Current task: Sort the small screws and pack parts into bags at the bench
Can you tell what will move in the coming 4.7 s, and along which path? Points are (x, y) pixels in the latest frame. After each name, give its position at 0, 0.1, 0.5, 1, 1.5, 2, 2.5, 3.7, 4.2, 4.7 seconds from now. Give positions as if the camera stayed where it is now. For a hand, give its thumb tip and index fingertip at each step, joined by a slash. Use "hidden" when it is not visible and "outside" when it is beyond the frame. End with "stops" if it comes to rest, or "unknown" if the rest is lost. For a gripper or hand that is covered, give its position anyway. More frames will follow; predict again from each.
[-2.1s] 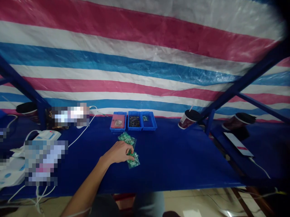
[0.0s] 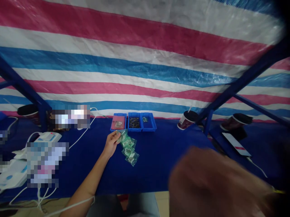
left hand: (121, 133)/(119, 138) (121, 133)/(119, 138) (125, 136)/(122, 140) (127, 138)/(125, 143) (126, 138)/(124, 145) (125, 137)/(122, 144) (125, 137)/(123, 144) (126, 138)/(124, 145) (125, 137)/(123, 144) (125, 137)/(125, 142)

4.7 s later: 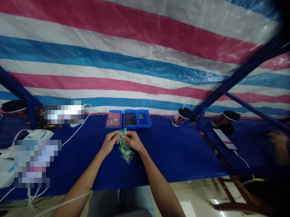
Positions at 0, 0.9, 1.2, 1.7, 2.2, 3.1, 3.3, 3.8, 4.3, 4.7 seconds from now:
small clear bag with green circuit board: (121, 133) (141, 117) (142, 118) (142, 119) stops
small clear bag with green circuit board: (128, 156) (128, 156) (128, 156) (128, 156) (128, 155) (123, 135) stops
left hand: (120, 134)/(120, 138) (119, 132)/(120, 138) (118, 132)/(119, 138) (120, 134)/(119, 139) (126, 141)/(125, 142) (121, 135)/(117, 143) (122, 135)/(118, 142) (120, 134)/(117, 142) stops
right hand: (122, 137)/(123, 140) (142, 117)/(142, 113) (144, 116)/(145, 114) (141, 116)/(143, 117) (129, 156)/(134, 153) (123, 133)/(129, 137) (126, 133)/(131, 137) (124, 136)/(124, 139) (123, 136)/(124, 139) (122, 138)/(123, 138)

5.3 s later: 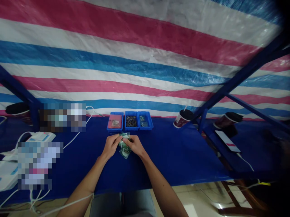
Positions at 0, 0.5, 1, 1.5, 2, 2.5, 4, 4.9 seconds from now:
left hand: (122, 137)/(117, 144) (124, 139)/(121, 145) (123, 138)/(120, 145) (125, 139)/(121, 144) (124, 139)/(119, 145) (123, 137)/(121, 143) (123, 137)/(121, 142) (123, 136)/(122, 139)
right hand: (123, 141)/(128, 145) (125, 137)/(129, 145) (128, 135)/(130, 144) (130, 133)/(130, 143) (129, 134)/(130, 138) (127, 135)/(128, 141) (128, 135)/(129, 138) (127, 136)/(129, 138)

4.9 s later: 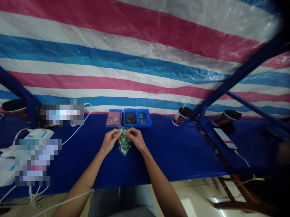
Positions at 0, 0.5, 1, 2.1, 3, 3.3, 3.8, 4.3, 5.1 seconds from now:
left hand: (122, 133)/(121, 136) (122, 134)/(122, 137) (123, 135)/(122, 138) (122, 135)/(119, 140) (122, 135)/(121, 141) (124, 136)/(122, 141) (122, 135)/(121, 141) (122, 136)/(121, 140) (124, 137)/(122, 143)

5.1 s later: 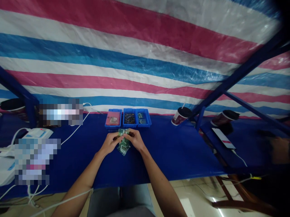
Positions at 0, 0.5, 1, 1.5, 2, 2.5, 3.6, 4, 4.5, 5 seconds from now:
small clear bag with green circuit board: (123, 133) (124, 132) (123, 132) (123, 134) (123, 133) (123, 134) (122, 133) (124, 134) (145, 113) (142, 116)
left hand: (123, 137)/(121, 142) (123, 136)/(121, 142) (122, 136)/(119, 141) (123, 136)/(120, 142) (123, 137)/(120, 140) (122, 135)/(119, 141) (122, 134)/(119, 141) (122, 135)/(120, 142) (120, 133)/(119, 139) (118, 132)/(119, 138)
right hand: (124, 136)/(125, 136) (125, 136)/(125, 136) (125, 135)/(127, 137) (123, 137)/(126, 138) (124, 135)/(126, 138) (124, 136)/(126, 136) (124, 136)/(126, 139) (125, 135)/(127, 136) (149, 112)/(148, 112) (144, 112)/(143, 113)

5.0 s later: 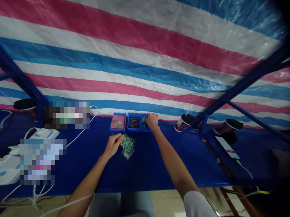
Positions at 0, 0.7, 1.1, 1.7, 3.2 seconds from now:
small clear bag with green circuit board: (127, 153) (127, 153) (130, 153) (128, 134) (129, 138)
left hand: (124, 136)/(124, 142) (121, 134)/(122, 140) (123, 136)/(123, 140) (122, 134)/(119, 134) (128, 141)/(126, 144)
right hand: (148, 118)/(147, 118) (130, 153)/(135, 151) (133, 154)/(136, 155) (132, 135)/(135, 137) (130, 140)/(132, 144)

